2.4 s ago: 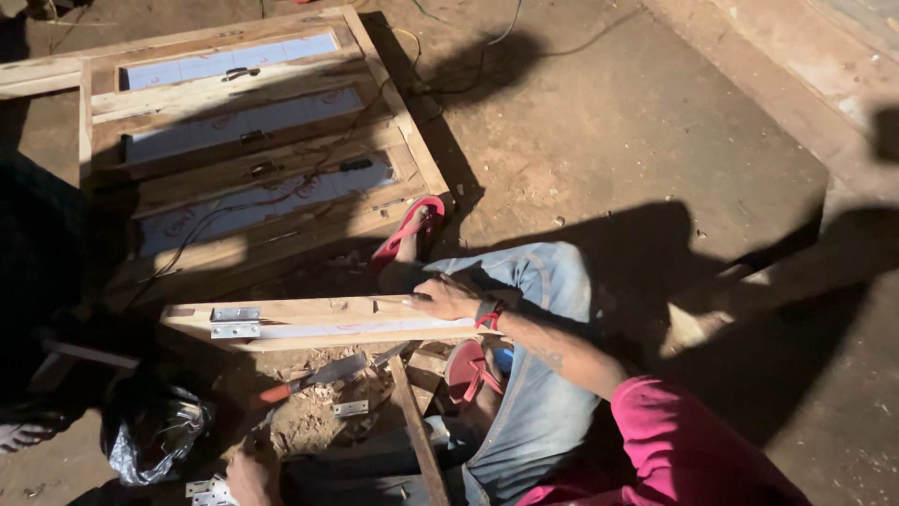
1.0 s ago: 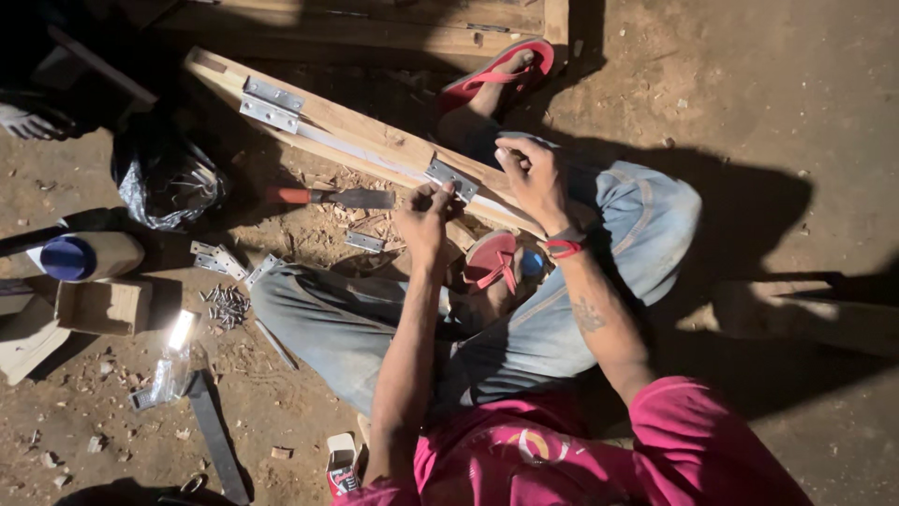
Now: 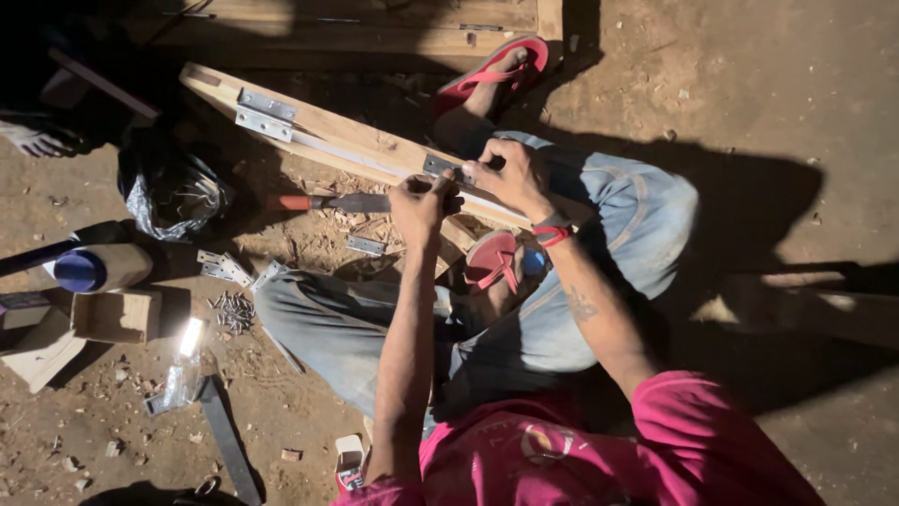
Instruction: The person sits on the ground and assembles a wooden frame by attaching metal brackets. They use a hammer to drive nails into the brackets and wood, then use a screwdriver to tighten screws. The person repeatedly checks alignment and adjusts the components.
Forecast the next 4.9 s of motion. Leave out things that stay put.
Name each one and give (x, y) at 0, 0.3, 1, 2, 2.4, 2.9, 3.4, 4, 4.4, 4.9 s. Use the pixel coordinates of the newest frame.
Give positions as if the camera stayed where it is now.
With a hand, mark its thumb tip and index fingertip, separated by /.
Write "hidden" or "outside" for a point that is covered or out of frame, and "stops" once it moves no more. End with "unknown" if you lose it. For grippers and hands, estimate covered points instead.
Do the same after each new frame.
left hand: (448, 171)/(444, 182) (449, 168)/(445, 181) (436, 158)/(437, 174) (437, 159)/(442, 176) (427, 153)/(424, 175) (445, 151)/(441, 158) (585, 228)/(610, 153) (684, 319)/(696, 289) (422, 164)/(422, 187) (434, 158)/(431, 172)
right hand: (464, 167)/(488, 165) (457, 159)/(478, 157) (436, 149)/(442, 145) (441, 148)/(438, 147) (442, 152)/(434, 145) (435, 157)/(422, 142) (472, 198)/(454, 191) (480, 205)/(467, 202) (432, 150)/(428, 146) (440, 150)/(438, 145)

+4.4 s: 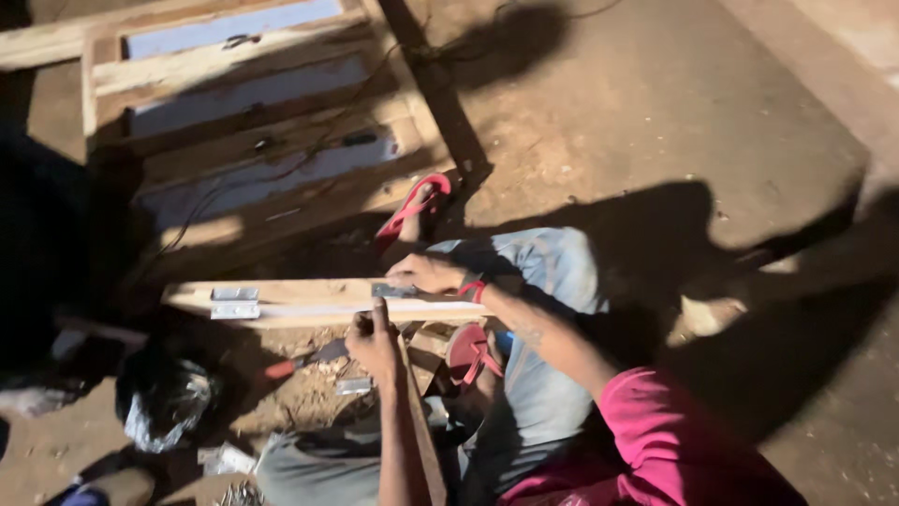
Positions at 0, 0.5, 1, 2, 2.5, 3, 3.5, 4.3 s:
left hand: (379, 295)/(386, 315) (390, 287)/(393, 300) (388, 286)/(389, 300) (387, 287)/(390, 300) (387, 287)/(387, 302) (389, 286)/(388, 301) (398, 276)/(398, 293) (390, 285)/(391, 297)
right hand: (384, 281)/(382, 279) (392, 279)/(391, 276) (390, 277)/(390, 275) (390, 288)/(383, 278) (344, 236)/(332, 213) (588, 88)/(589, 58) (642, 44)/(666, 15) (392, 278)/(393, 277)

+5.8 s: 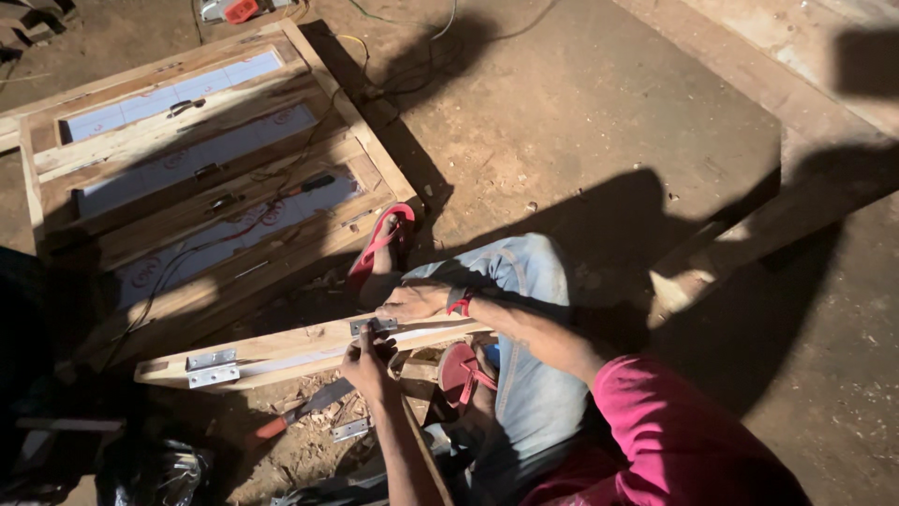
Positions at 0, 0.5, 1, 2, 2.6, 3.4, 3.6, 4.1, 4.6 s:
metal butt hinge: (372, 326) (372, 324) (385, 321) (384, 322) (381, 328) (359, 344) (365, 338) stops
left hand: (362, 327)/(374, 336) (361, 321)/(373, 328) (371, 316)/(383, 328) (375, 321)/(386, 328) (375, 324)/(383, 332) (355, 351)/(361, 345) (357, 349)/(360, 343) (356, 345)/(362, 342) (365, 348)/(364, 347)
right hand: (373, 316)/(394, 318) (372, 315)/(389, 315) (383, 301)/(409, 302) (388, 316)/(411, 315) (372, 320)/(373, 320) (374, 354)/(349, 332) (376, 354)/(346, 331) (374, 347)/(345, 326) (383, 353)/(355, 334)

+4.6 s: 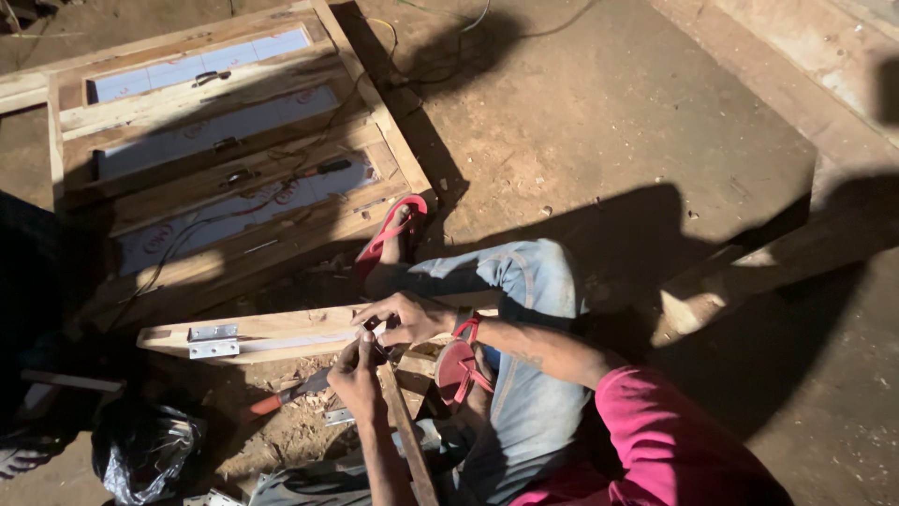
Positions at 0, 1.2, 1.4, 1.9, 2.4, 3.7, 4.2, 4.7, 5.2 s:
metal butt hinge: (371, 332) (378, 332) (374, 330) (365, 335) (376, 340) (361, 327) (346, 337) (343, 337) (367, 330)
left hand: (365, 336)/(364, 334) (371, 339)/(369, 336) (372, 340)/(372, 337) (361, 346)/(356, 336) (365, 348)/(361, 336) (364, 334)/(349, 331) (338, 340)/(332, 339) (335, 339)/(330, 340) (360, 336)/(353, 334)
right hand: (382, 343)/(357, 321) (382, 344)/(356, 322) (382, 342)/(355, 319) (368, 338)/(360, 317) (371, 334)/(370, 326) (363, 323)/(367, 315) (717, 33)/(786, 4) unknown

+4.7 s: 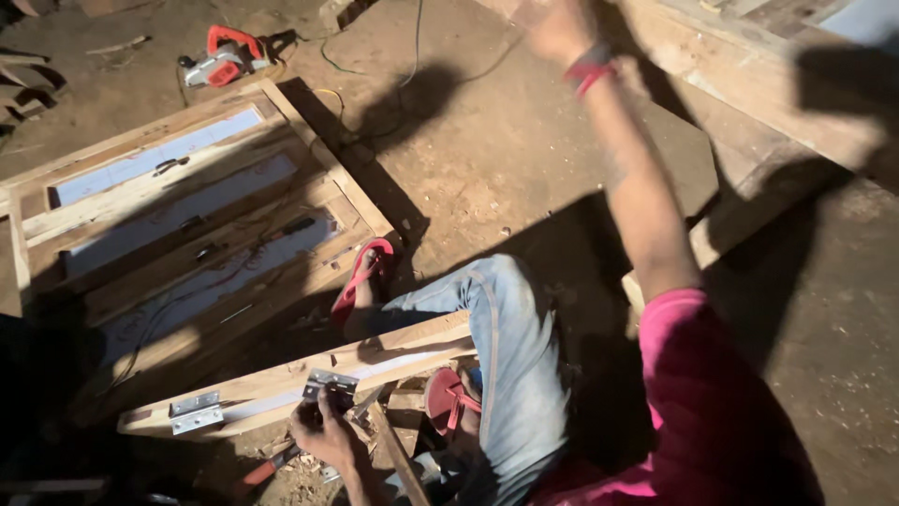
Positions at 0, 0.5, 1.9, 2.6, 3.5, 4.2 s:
metal butt hinge: (330, 389) (353, 377) (368, 377) (368, 377) (363, 381) (375, 382)
left hand: (323, 392)/(318, 394) (347, 385)/(340, 384) (359, 389)/(358, 384) (361, 383)/(364, 384) (363, 385)/(364, 391) (368, 389)/(370, 388)

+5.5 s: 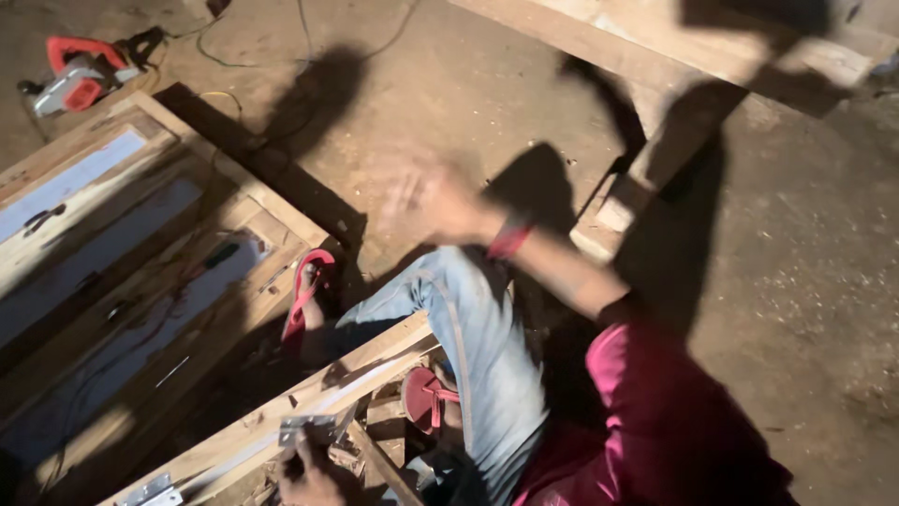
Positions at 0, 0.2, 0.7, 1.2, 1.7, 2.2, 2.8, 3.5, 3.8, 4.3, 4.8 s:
metal butt hinge: (308, 432) (295, 438) (290, 453) (300, 451) (334, 421) (347, 408) (351, 415) (358, 409) (349, 415) (364, 404) (348, 396)
left hand: (299, 431)/(299, 430) (292, 427)/(292, 426) (274, 446)/(276, 446) (288, 448)/(291, 447) (326, 428)/(329, 430) (339, 429)/(339, 421) (354, 424)/(349, 420) (358, 418)/(357, 419) (358, 425)/(357, 427) (368, 413)/(361, 411) (347, 400)/(345, 404)

